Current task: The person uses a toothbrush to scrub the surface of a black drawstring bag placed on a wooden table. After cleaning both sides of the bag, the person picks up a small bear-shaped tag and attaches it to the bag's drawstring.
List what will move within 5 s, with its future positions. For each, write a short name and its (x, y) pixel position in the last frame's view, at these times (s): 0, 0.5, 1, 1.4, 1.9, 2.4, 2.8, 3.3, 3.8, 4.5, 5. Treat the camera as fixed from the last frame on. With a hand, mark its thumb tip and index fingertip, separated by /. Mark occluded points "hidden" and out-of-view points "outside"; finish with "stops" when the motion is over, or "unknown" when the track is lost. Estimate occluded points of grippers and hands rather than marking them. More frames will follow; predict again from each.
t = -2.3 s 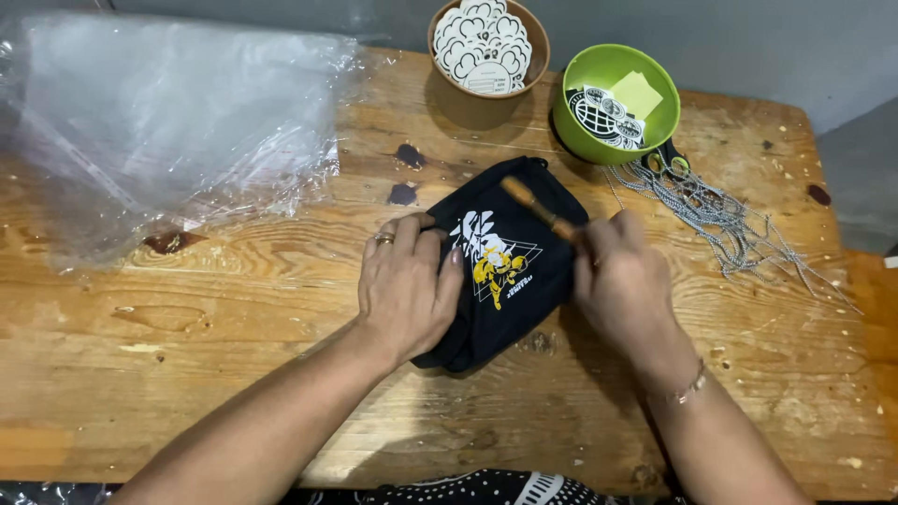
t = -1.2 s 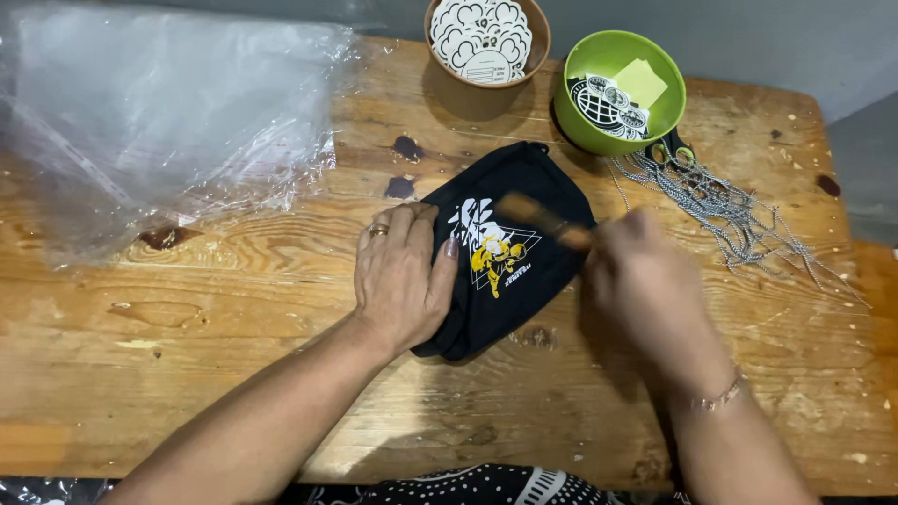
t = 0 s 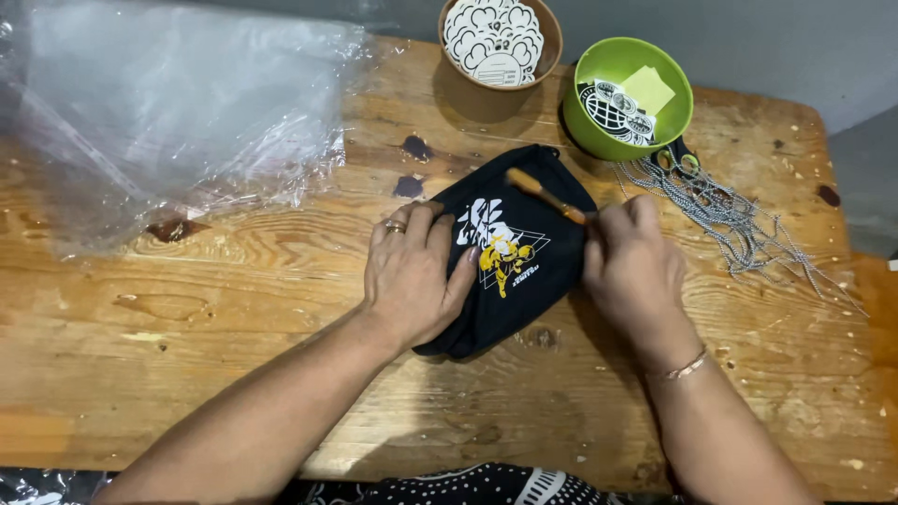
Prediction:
black printed fabric pouch: (502, 252) (503, 250) (495, 275) (515, 237) (504, 230) (508, 246) (514, 252) (509, 245) (505, 242) (489, 258) (476, 256)
orange toothbrush: (561, 206) (598, 170) (574, 203) (660, 165) (663, 143) (574, 203) (495, 250) (505, 237) (557, 190) (505, 247) (501, 234)
left hand: (477, 256)/(452, 222) (474, 254)/(452, 224) (437, 263)/(413, 254) (441, 287)/(448, 215) (462, 295)/(480, 263) (482, 282)/(461, 206) (492, 297)/(452, 238) (475, 279)/(449, 244) (460, 264)/(441, 249) (469, 255)/(451, 229) (449, 253)/(435, 250)
right hand: (591, 235)/(595, 230) (607, 213)/(622, 193) (574, 228)/(583, 218) (629, 208)/(637, 198) (657, 194)/(652, 180) (604, 230)/(601, 209) (537, 284)/(514, 268) (547, 265)/(520, 250) (588, 220)/(572, 206) (530, 263)/(520, 250) (536, 259)/(519, 243)

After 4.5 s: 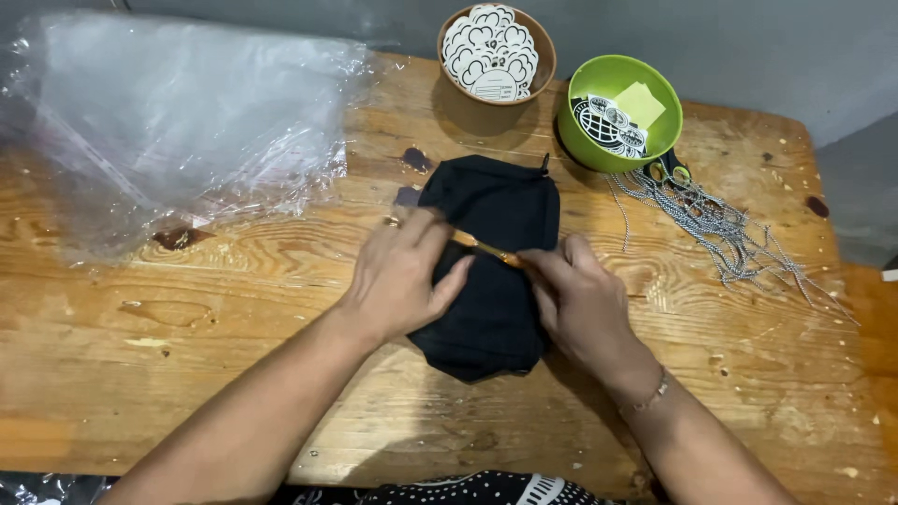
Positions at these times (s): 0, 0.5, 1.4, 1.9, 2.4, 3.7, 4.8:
black printed fabric pouch: (487, 267) (474, 264) (491, 273) (504, 281) (479, 296) (463, 308) (469, 306)
orange toothbrush: (502, 255) (499, 243) (496, 238) (518, 222) (577, 283) (556, 272) (545, 244)
left hand: (467, 263)/(449, 238) (447, 261)/(434, 258) (475, 274)/(458, 266) (479, 289)/(458, 274) (434, 284)/(448, 232) (424, 282)/(469, 253) (444, 299)/(471, 263)
right hand: (527, 272)/(517, 258) (532, 268)/(515, 252) (530, 264)/(509, 250) (546, 238)/(539, 228) (610, 288)/(596, 274) (587, 274)/(569, 268) (579, 244)/(568, 231)

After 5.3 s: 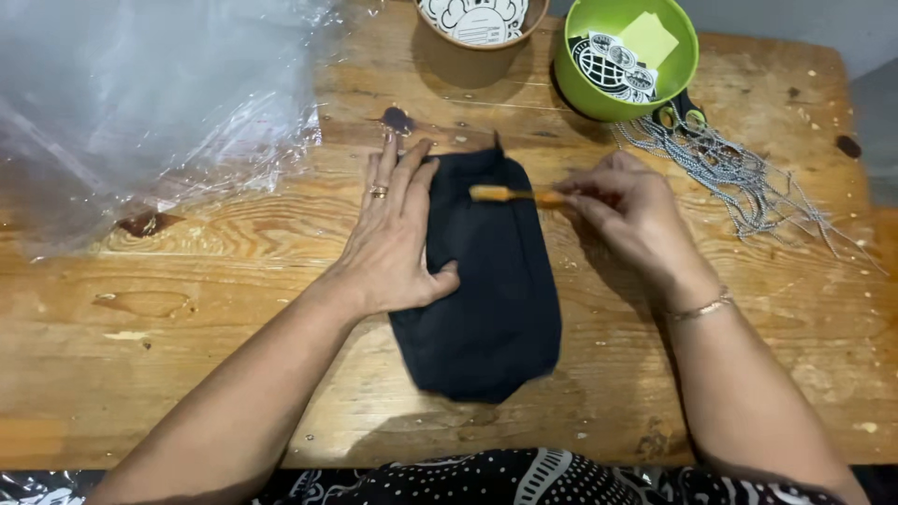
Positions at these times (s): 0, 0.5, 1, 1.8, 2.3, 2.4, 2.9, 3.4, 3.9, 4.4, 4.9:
black printed fabric pouch: (474, 272) (481, 276) (484, 273) (483, 274) (479, 243) (473, 243) (469, 244) (458, 254) stops
orange toothbrush: (537, 198) (552, 184) (597, 158) (583, 152) (521, 213) (519, 257) (490, 258) (498, 323) (527, 323) (538, 310) (557, 277)
left hand: (453, 271)/(437, 163) (459, 275)/(433, 151) (458, 276)/(428, 157) (463, 270)/(431, 173) (436, 212)/(402, 155) (423, 202)/(401, 151) (421, 201)/(410, 150) (422, 194)/(427, 160) (425, 195)/(431, 163) (427, 195)/(433, 162) (429, 200)/(438, 167)
right hand: (570, 198)/(562, 185) (582, 198)/(577, 178) (632, 188)/(624, 166) (616, 179)/(610, 165) (553, 218)/(546, 212) (550, 261)/(544, 253) (522, 260)/(512, 256) (528, 316)/(516, 309) (571, 318)/(555, 309) (579, 308)/(562, 297) (597, 275)/(580, 267)

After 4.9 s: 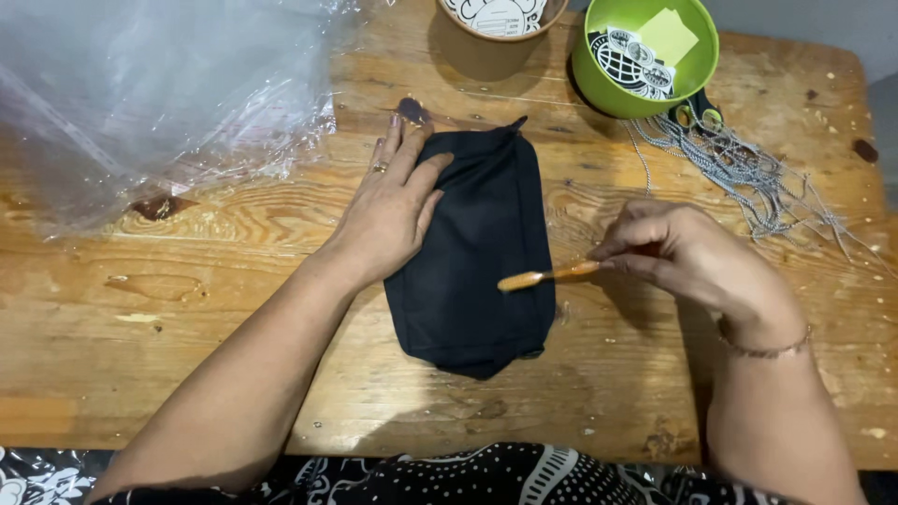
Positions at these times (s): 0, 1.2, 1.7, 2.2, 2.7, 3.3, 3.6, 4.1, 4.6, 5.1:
black printed fabric pouch: (470, 250) (462, 261) (465, 259) (471, 255) (473, 253) (473, 260) (469, 267) (502, 220) (497, 234) (497, 233)
orange toothbrush: (565, 272) (537, 282) (589, 153) (501, 269) (557, 166) (540, 186) (558, 171) (595, 221) (517, 246) (568, 201)
left hand: (439, 191)/(450, 158) (439, 202)/(452, 167) (439, 196)/(452, 161) (438, 190)/(452, 159) (439, 192)/(451, 161) (442, 192)/(449, 154) (437, 176)/(416, 109) (350, 134)/(422, 135) (468, 260)/(430, 128) (463, 258)/(445, 149)
right hand: (606, 271)/(589, 263) (565, 276)/(558, 270) (619, 170)/(613, 160) (537, 266)/(525, 258) (585, 188)/(583, 172) (552, 208)/(568, 175) (536, 233)/(547, 211) (599, 266)/(582, 250) (560, 258)/(540, 245) (609, 206)/(602, 207)

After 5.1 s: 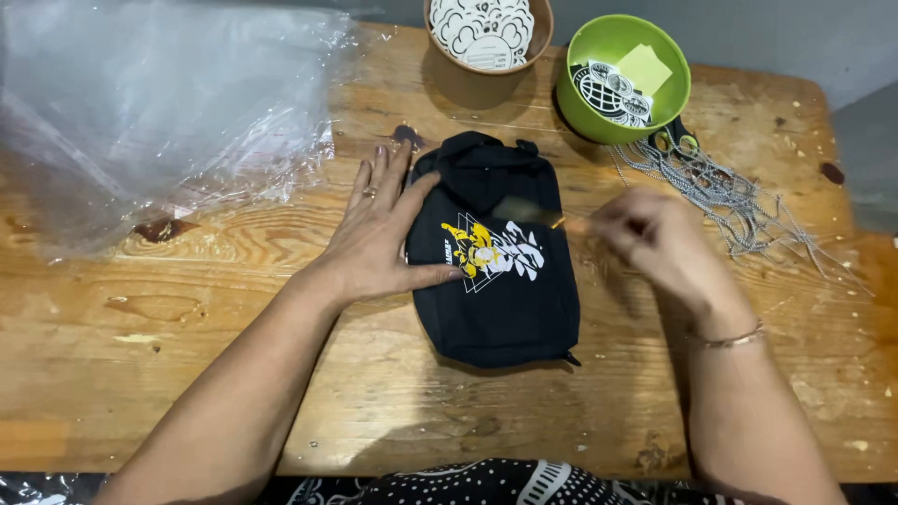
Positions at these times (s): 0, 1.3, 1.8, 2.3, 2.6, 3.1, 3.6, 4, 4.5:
black printed fabric pouch: (491, 252) (473, 270) (474, 268) (480, 269) (486, 267) (478, 269) (472, 267) (468, 274) (462, 275)
orange toothbrush: (558, 222) (532, 284) (556, 226) (555, 205) (563, 188) (547, 240) (534, 203) (538, 199) (541, 208)
left hand: (458, 277)/(440, 173) (449, 240)/(435, 218) (446, 223)/(431, 213) (450, 236)/(431, 218) (451, 233)/(435, 212) (454, 235)/(435, 182) (439, 240)/(438, 186) (440, 244)/(443, 189) (441, 244)/(444, 191)
right hand: (597, 227)/(591, 227) (561, 279)/(554, 268) (579, 235)/(581, 232) (585, 221)/(584, 213) (593, 198)/(592, 198) (574, 240)/(584, 250) (552, 211)/(555, 206) (559, 203)/(562, 198) (562, 216)/(564, 212)

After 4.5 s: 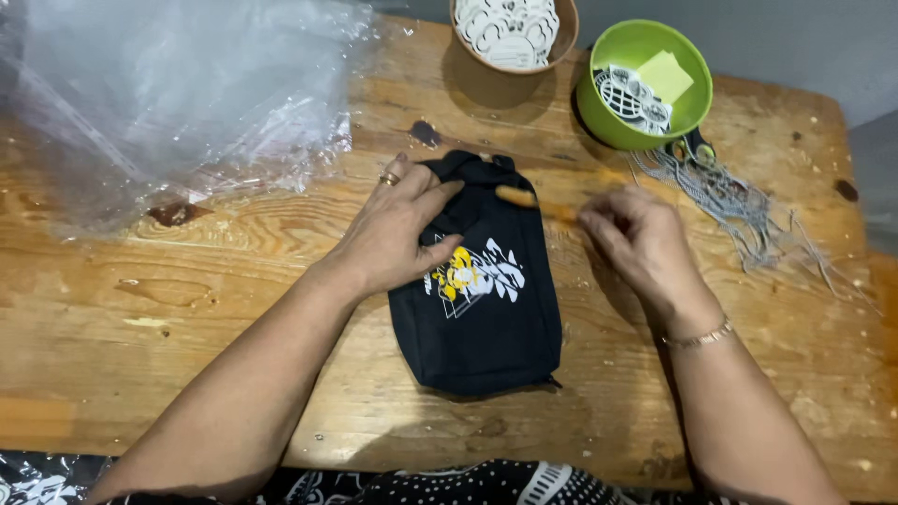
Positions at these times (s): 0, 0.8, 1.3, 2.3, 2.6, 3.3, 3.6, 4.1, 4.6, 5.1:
black printed fabric pouch: (473, 274) (478, 269) (482, 282) (481, 284) (482, 284) (502, 273) (508, 272) (520, 284) (488, 248) (496, 247)
orange toothbrush: (556, 210) (483, 301) (483, 323) (504, 328) (522, 309) (550, 213) (540, 232) (597, 195) (561, 200) (588, 210)
left hand: (453, 242)/(459, 188) (451, 216)/(458, 162) (466, 220)/(472, 174) (465, 235)/(476, 190) (464, 234)/(476, 190) (464, 216)/(475, 178) (468, 233)/(469, 193) (477, 228)/(436, 240) (498, 264)/(456, 208) (469, 257)/(440, 215)
right hand: (577, 219)/(579, 215) (514, 302)/(514, 292) (517, 316)/(522, 317) (536, 319)/(531, 316) (550, 299)/(547, 294) (567, 225)/(577, 220) (551, 234)/(563, 236) (627, 214)/(634, 212) (600, 230)/(597, 215) (632, 236)/(627, 229)

